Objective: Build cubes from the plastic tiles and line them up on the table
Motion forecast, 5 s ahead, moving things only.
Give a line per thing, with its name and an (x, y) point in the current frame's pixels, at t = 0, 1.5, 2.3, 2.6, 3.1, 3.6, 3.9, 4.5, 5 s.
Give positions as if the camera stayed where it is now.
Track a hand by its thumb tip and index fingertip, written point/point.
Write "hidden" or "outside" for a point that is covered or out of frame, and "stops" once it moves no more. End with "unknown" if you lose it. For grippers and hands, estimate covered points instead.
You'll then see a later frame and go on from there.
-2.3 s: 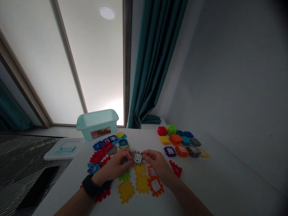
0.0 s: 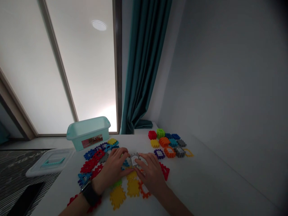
gray tile with white window: (135, 160) (180, 150) stops
left hand: (132, 168)/(130, 159) (162, 163)/(166, 157) (163, 163)/(166, 157) (163, 162)/(166, 157) (163, 163)/(166, 159) (156, 158)/(158, 155) (139, 157)/(140, 154) (119, 162)/(121, 161) (111, 158)/(114, 154)
right hand: (138, 166)/(135, 162) (184, 152)/(181, 150) (183, 153)/(180, 151) (183, 153)/(180, 151) (184, 154)/(181, 151) (170, 158)/(164, 155) (151, 157)/(146, 156) (131, 166)/(126, 166) (132, 171)/(128, 169)

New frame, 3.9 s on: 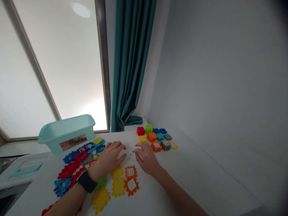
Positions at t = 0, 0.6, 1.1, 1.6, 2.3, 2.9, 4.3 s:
blue square tile: (100, 148) (100, 148) (100, 148) (104, 150) (106, 150) (110, 151) (111, 162)
gray tile with white window: (102, 154) (101, 154) (101, 154) (106, 156) (110, 160) (112, 160) hidden
left hand: (124, 155)/(126, 152) (103, 162)/(105, 161) (94, 159)/(99, 155) (101, 166)/(106, 160) (101, 163)/(104, 159) (103, 165)/(109, 157) (107, 171)/(109, 158)
right hand: (138, 154)/(133, 153) (116, 165)/(111, 166) (117, 170)/(113, 168) (119, 171)/(114, 169) (119, 171)/(114, 168) (120, 169)/(115, 168) (118, 168)/(113, 162)

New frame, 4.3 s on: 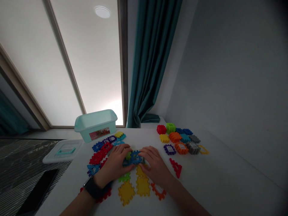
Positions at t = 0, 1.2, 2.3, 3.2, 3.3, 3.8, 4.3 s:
left hand: (131, 165)/(133, 153) (131, 163)/(133, 150) (132, 152)/(131, 158) (133, 161)/(134, 149) (133, 161)/(134, 149) (134, 161)/(133, 151) (131, 151)/(130, 156)
right hand: (142, 164)/(137, 157) (145, 162)/(141, 164) (142, 163)/(139, 158) (145, 160)/(141, 158) (145, 160)/(141, 158) (146, 159)/(143, 159) (142, 158)/(143, 162)

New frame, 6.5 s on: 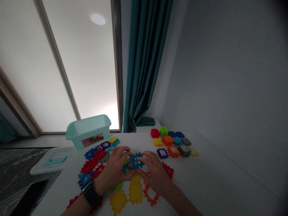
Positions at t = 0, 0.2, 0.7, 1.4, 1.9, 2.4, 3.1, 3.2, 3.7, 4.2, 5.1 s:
blue square tile: (137, 161) (146, 159) (169, 152) (183, 143) (180, 133) stops
left hand: (130, 168)/(133, 157) (138, 167)/(141, 155) (163, 159)/(167, 148) (151, 139)/(151, 141) (151, 139)/(151, 140) (151, 139)/(151, 140) (150, 139)/(151, 141) (151, 140)/(151, 141) (150, 139)/(150, 140) (150, 140)/(151, 141) (144, 145)/(145, 147)
right hand: (141, 168)/(138, 162) (153, 166)/(147, 160) (177, 157)/(173, 155) (190, 148)/(187, 146) (185, 136)/(183, 134) (178, 135)/(176, 132) (177, 137)/(175, 133) (177, 137)/(175, 134) (177, 135)/(175, 135) (178, 135)/(174, 135) (158, 156)/(153, 153)

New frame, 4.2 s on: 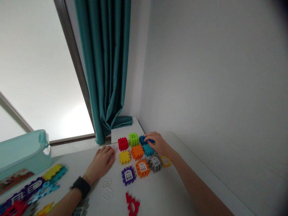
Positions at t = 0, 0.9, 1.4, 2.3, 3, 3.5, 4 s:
gray tile with white window: (79, 211) (79, 211) (77, 213) outside outside (69, 215) outside
left hand: (114, 157)/(115, 157) (100, 172)/(102, 174) outside outside outside outside outside
right hand: (149, 142)/(144, 143) (116, 189)/(109, 187) outside outside outside outside outside

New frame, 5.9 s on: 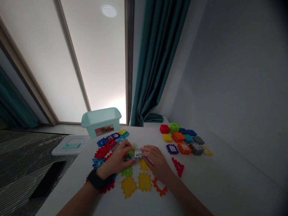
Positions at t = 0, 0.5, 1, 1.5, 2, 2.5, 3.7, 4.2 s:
gray tile with white window: (138, 154) (142, 155) (140, 154) (141, 155) (140, 152) (139, 153) (139, 153) (156, 151)
left hand: (134, 160)/(136, 153) (138, 167)/(139, 149) (135, 161)/(137, 149) (136, 163)/(139, 150) (136, 157)/(137, 152) (137, 160)/(136, 153) (139, 160)/(136, 150) (154, 159)/(152, 150)
right hand: (145, 158)/(140, 158) (145, 151)/(144, 153) (148, 149)/(144, 149) (145, 153)/(142, 151) (146, 154)/(142, 154) (147, 157)/(142, 156) (143, 159)/(140, 154) (160, 158)/(156, 152)

